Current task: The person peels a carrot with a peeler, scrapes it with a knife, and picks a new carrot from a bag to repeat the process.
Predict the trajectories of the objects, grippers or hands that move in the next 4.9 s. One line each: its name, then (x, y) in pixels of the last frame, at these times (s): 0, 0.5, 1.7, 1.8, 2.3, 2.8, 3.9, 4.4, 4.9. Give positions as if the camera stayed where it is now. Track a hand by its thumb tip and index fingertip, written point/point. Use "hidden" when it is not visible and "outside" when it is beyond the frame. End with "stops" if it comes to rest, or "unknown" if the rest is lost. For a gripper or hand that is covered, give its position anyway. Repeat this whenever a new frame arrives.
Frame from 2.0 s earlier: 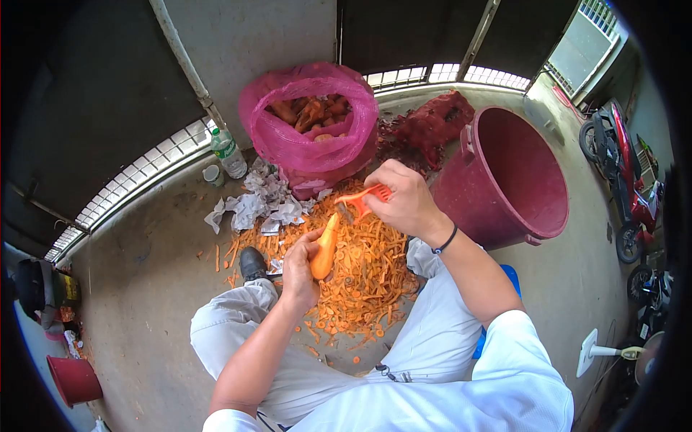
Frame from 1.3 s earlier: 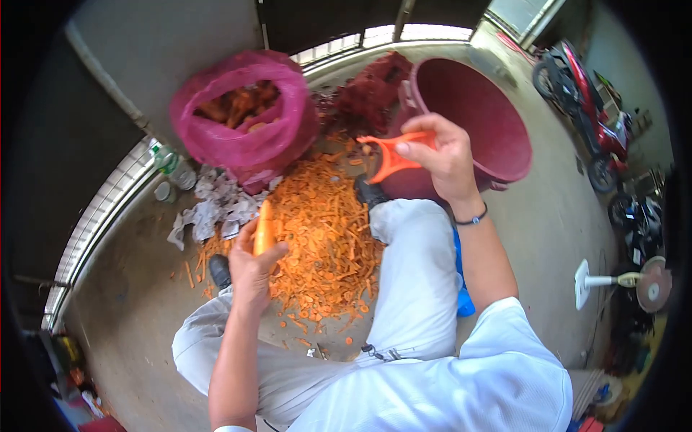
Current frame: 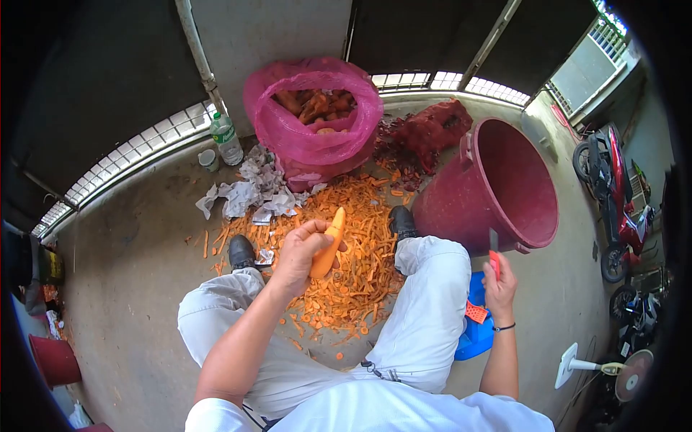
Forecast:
small peeled carrot: (328, 246) (339, 230) (329, 234) (331, 230) (332, 234) (337, 237) (320, 224) (329, 235) (332, 240)
red-handled knife: (494, 255) (352, 241) (361, 223) (350, 236) (383, 191) (363, 221) (367, 228) (346, 244) (352, 249)
left hand: (328, 234)/(334, 228) (349, 253)/(330, 229) (343, 248)/(322, 230) (341, 245)/(322, 230) (342, 250)/(320, 231) (346, 248)/(332, 225) (331, 223)/(328, 214) (346, 248)/(336, 243) (354, 257)/(343, 248)
right hand: (487, 266)/(491, 257) (364, 249)/(375, 248) (370, 230)/(379, 235) (361, 242)/(374, 244) (388, 200)/(405, 206) (367, 233)/(381, 236) (348, 246)/(342, 236) (351, 255)/(372, 249) (360, 259)/(383, 255)

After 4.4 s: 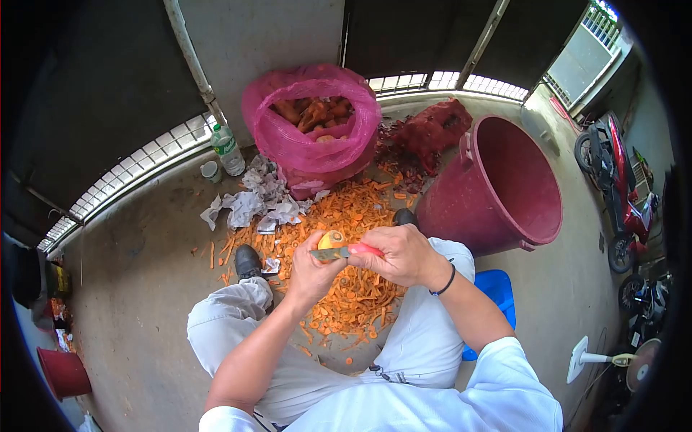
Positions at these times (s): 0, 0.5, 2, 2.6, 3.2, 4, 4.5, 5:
small peeled carrot: (331, 243) (334, 248) (343, 247) (344, 246) (344, 245) (343, 246) (343, 251) (348, 257)
red-handled knife: (347, 252) (353, 256) (366, 255) (369, 256) (368, 255) (389, 211) (375, 248) (390, 228)
left hand: (348, 255)/(338, 250) (356, 264)/(345, 255) (356, 263)/(338, 249) (361, 260)/(338, 248) (360, 264)/(337, 249) (365, 256)/(339, 241) (365, 263)/(342, 244) (368, 270)/(344, 251)
right hand: (352, 262)/(374, 255) (361, 266)/(385, 260) (372, 267)/(399, 256) (375, 263)/(403, 258) (373, 266)/(400, 258) (392, 219)/(413, 222) (378, 257)/(397, 248) (388, 238)/(413, 236)

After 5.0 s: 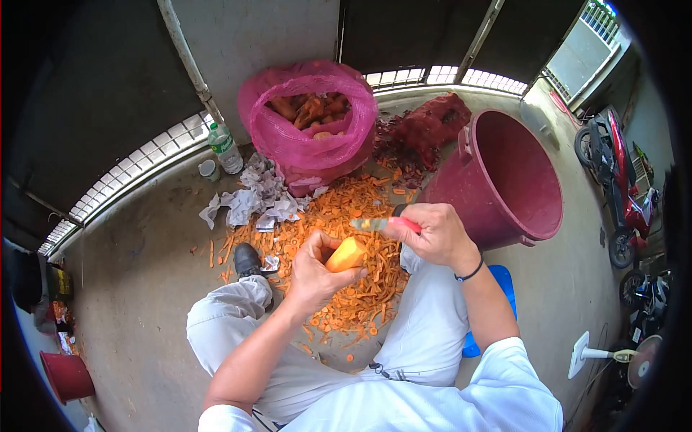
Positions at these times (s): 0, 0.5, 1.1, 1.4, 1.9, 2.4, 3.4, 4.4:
small peeled carrot: (345, 255) (344, 256) (343, 258) (343, 261) (338, 243) (341, 259) (333, 252) (338, 254)
red-handled knife: (387, 225) (386, 238) (388, 244) (391, 228) (393, 231) (368, 245) (369, 242) (390, 211)
left hand: (365, 268)/(341, 249) (362, 264)/(335, 248) (357, 264)/(333, 247) (352, 264)/(331, 251) (341, 252)/(346, 232) (322, 247)/(346, 238) (315, 233)/(341, 242) (322, 235)/(339, 240)
right hand: (385, 235)/(410, 233) (387, 247)/(415, 243) (390, 252)/(413, 246) (393, 238)/(416, 239) (395, 239)/(405, 234) (372, 255)/(388, 244) (373, 254)/(396, 247) (390, 222)/(409, 222)

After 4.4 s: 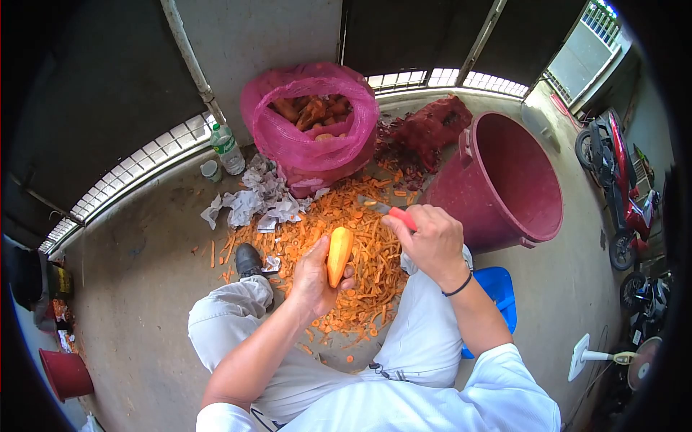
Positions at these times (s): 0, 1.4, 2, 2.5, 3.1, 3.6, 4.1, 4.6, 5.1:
small peeled carrot: (339, 254) (345, 270) (408, 207) (511, 198) hidden hidden hidden hidden hidden
orange plastic peeler: hidden hidden hidden (482, 309) (482, 309) (478, 307) (477, 310) (413, 182) (373, 183)
red-handled knife: (390, 212) (372, 232) (456, 202) (528, 184) (489, 279) (487, 289) (487, 289) hidden hidden
left hand: (324, 235)/(340, 240) (345, 240)/(361, 256) (321, 218)/(324, 226) (291, 210)/(296, 228) (297, 215)/(296, 226) (298, 214)/(296, 218) (307, 212)/(304, 216) (325, 140)/(322, 128) (320, 146)/(320, 131)
right hand: (391, 222)/(409, 222) (356, 254)/(355, 243) (427, 217)/(434, 191) (520, 193)/(528, 189) (490, 288)/(496, 283) (483, 313)/(485, 298) (479, 318)/(484, 312) (421, 192)/(419, 177) (385, 189)/(381, 180)

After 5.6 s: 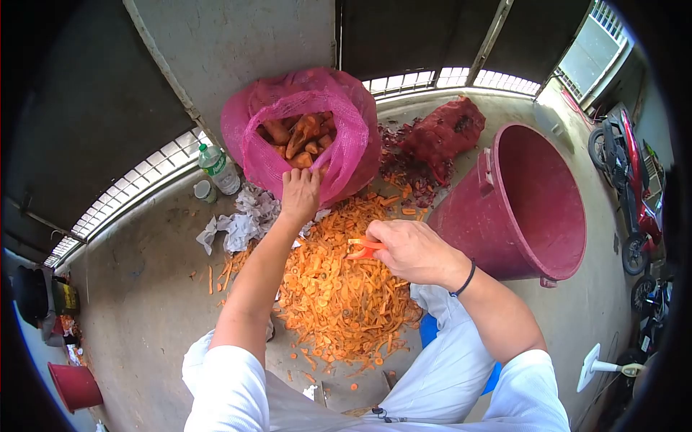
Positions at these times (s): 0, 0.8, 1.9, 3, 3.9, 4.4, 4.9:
orange plastic peeler: (368, 249) (378, 241) (387, 220) (350, 279) (324, 310) (349, 284) (343, 282)
large thick carrot: hidden hidden (296, 201) (296, 275) (307, 293) (299, 290) (304, 305)
left hand: (313, 186)/(316, 169) (303, 158)/(297, 152) (264, 199)/(284, 188) (280, 260)/(307, 252) (291, 280)/(315, 277) (282, 276)/(307, 277) (289, 286)/(313, 279)
right hand: (381, 251)/(379, 240) (392, 244)/(388, 233) (383, 219)/(372, 208) (368, 269)/(360, 246) (339, 296)/(340, 279) (360, 265)/(362, 247) (355, 269)/(357, 256)

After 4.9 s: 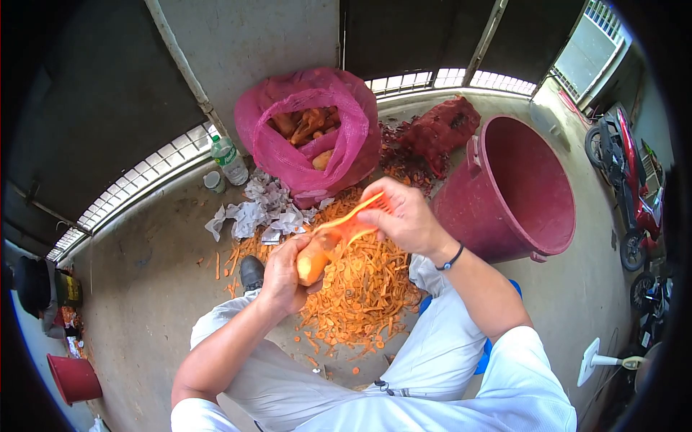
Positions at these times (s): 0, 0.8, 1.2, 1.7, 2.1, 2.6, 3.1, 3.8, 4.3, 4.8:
orange plastic peeler: (350, 225) (337, 247) (399, 175) (339, 243) (336, 247) (393, 180) (333, 249) (341, 241) (336, 249) (397, 174)
large thick carrot: (316, 256) (320, 248) (319, 257) (320, 248) (321, 253) (314, 255) (321, 251) (320, 246) (323, 241) (317, 246)
left hand: (303, 238)/(323, 234) (305, 237)/(323, 245) (307, 240)/(326, 250) (307, 235)/(324, 239) stops
right hand: (360, 218)/(362, 208) (344, 239)/(346, 225) (400, 171)/(406, 163) (348, 236)/(348, 221) (343, 239)/(344, 223) (402, 170)/(405, 162) (341, 240)/(343, 227) (353, 228)/(354, 216) (345, 243)/(347, 225) (406, 167)/(412, 158)

